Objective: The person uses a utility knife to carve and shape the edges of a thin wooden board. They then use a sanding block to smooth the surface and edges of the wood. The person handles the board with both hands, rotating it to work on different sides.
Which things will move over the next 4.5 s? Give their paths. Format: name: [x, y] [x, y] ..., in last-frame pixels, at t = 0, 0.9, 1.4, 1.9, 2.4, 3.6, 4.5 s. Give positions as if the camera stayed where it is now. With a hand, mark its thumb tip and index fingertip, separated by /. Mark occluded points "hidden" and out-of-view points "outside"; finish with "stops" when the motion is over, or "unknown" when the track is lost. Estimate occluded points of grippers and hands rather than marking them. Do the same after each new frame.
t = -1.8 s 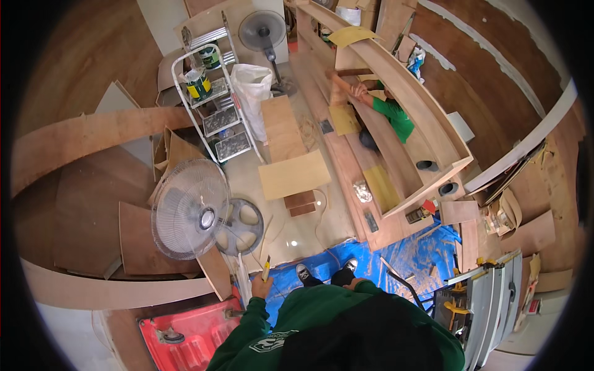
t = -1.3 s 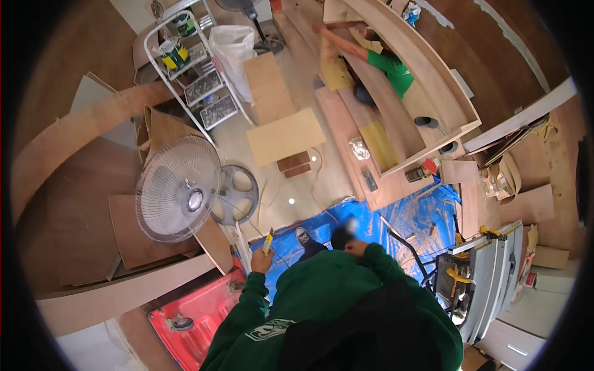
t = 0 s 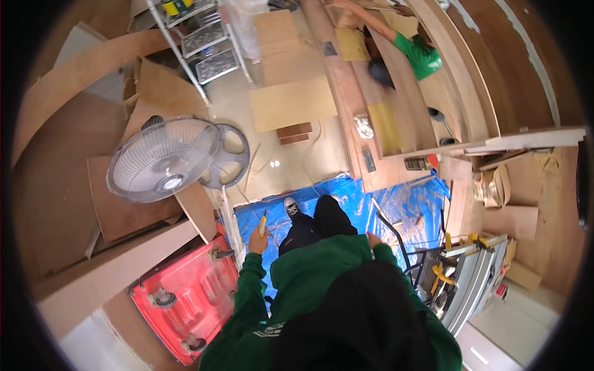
yellow utility knife: [263, 224] [287, 221] [302, 222] [304, 252] [268, 182] [287, 144] [357, 139]
left hand: [264, 232]/[265, 229] [288, 229]/[292, 224] [306, 229]/[295, 222] [309, 258]/[306, 262] [273, 180]/[275, 185] [291, 148]/[286, 146] [360, 145]/[357, 143]
right hand: [359, 237]/[364, 232] [335, 224]/[334, 223] [334, 232]/[336, 235] [344, 247]/[347, 248] [315, 187]/[313, 184] [324, 158]/[320, 156] [326, 178]/[325, 182]

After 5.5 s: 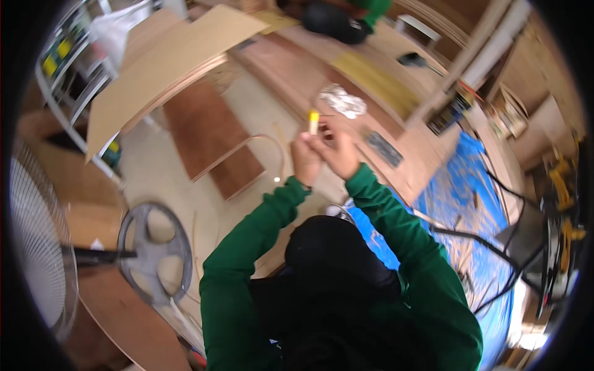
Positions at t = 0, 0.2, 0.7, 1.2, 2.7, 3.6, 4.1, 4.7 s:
yellow utility knife: [314, 124] [316, 106] [325, 78] [299, 55] [276, 38] stops
thin light wooden board: [167, 67] [167, 67] [167, 67] [167, 67] [215, 60] [220, 57] [218, 56] [213, 59]
left hand: [315, 131]/[319, 132] [321, 123]/[318, 112] [261, 142]/[245, 120] [251, 36]/[246, 2] [261, 60]/[255, 19] [261, 63]/[259, 19] [270, 59]/[256, 20] [264, 62]/[251, 24]
right hand: [304, 138]/[312, 121] [307, 122]/[315, 112] [334, 60]/[332, 56] [288, 39]/[283, 28] [273, 57]/[262, 41] stops

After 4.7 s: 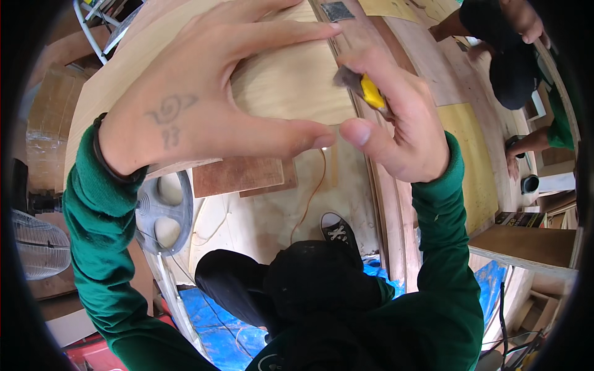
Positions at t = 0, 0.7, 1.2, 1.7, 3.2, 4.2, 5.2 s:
yellow utility knife: [369, 92] [352, 103] [353, 104] [354, 111] [352, 119] [368, 75] hidden
thin light wooden board: [227, 82] [215, 80] [216, 77] [210, 82] [210, 82] [215, 82] [236, 75]
left hand: [315, 163]/[330, 24] [294, 139]/[322, 19] [288, 145]/[317, 21] [275, 133]/[327, 28] [275, 141]/[327, 27] [346, 146]/[393, 11] [313, 141]/[311, 50]
right hand: [342, 140]/[340, 67] [318, 134]/[326, 71] [323, 134]/[327, 72] [321, 129]/[328, 79] [314, 131]/[327, 90] [338, 145]/[335, 52] [314, 3]/outside

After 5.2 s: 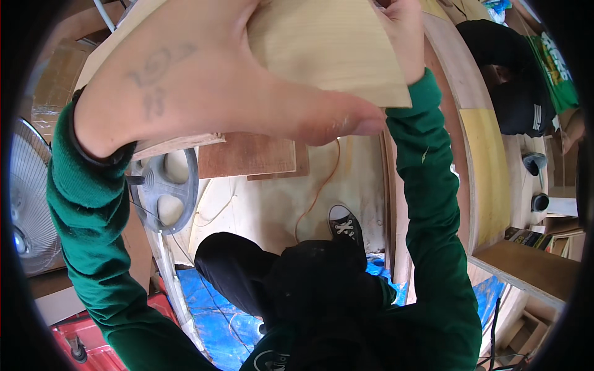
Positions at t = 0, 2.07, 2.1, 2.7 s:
thin light wooden board: [255, 46] [248, 34] stops
left hand: [349, 126]/[349, 22] [331, 142]/outside [328, 141]/outside [318, 139]/outside

